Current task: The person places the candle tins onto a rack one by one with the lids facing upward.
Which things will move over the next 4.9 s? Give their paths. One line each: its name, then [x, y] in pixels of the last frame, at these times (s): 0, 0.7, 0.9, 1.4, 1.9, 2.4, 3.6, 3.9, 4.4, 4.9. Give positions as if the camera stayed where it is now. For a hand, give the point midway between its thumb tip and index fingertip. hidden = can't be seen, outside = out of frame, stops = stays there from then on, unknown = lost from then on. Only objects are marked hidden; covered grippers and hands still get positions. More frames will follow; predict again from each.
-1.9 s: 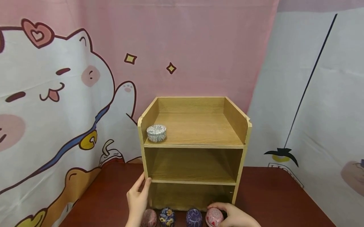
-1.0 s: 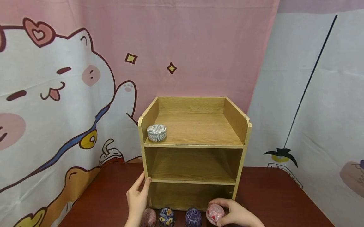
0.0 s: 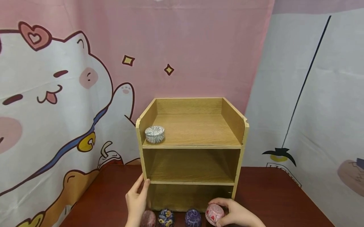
pink candle tin with red hearts: [214, 214] [215, 213] [216, 212] [216, 209] [217, 205] [216, 202] [209, 195] stops
right hand: [217, 213] [217, 214] [217, 213] [218, 210] [220, 204] [219, 203] [211, 192] stops

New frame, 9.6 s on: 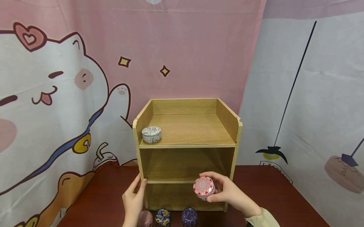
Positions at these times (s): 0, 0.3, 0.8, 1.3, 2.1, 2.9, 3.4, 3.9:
pink candle tin with red hearts: [204, 188] [203, 187] [204, 185] [203, 184] [201, 179] [198, 174] [196, 169] [196, 163]
right hand: [207, 187] [207, 186] [207, 185] [206, 182] [204, 177] [201, 171] [200, 167] [199, 162]

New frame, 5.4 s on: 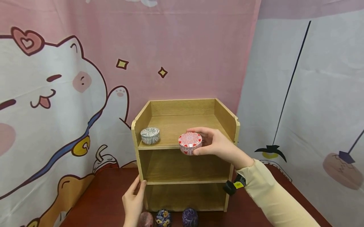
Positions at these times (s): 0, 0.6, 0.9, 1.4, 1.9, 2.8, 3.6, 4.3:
pink candle tin with red hearts: [190, 143] [186, 133] [185, 130] [183, 126] [178, 124] [172, 123] [169, 125] [168, 129]
right hand: [193, 142] [190, 131] [189, 129] [187, 124] [182, 123] [175, 121] [173, 124] [171, 127]

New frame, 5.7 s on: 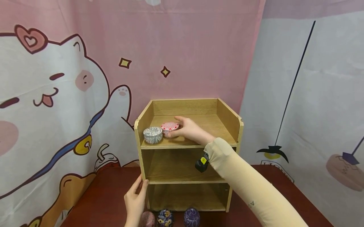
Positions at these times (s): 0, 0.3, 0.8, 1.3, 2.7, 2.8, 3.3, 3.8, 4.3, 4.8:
right hand: [175, 125] [177, 124] [185, 127] [201, 140] [200, 204] [199, 203] [198, 203] [197, 211] [196, 214] [195, 215]

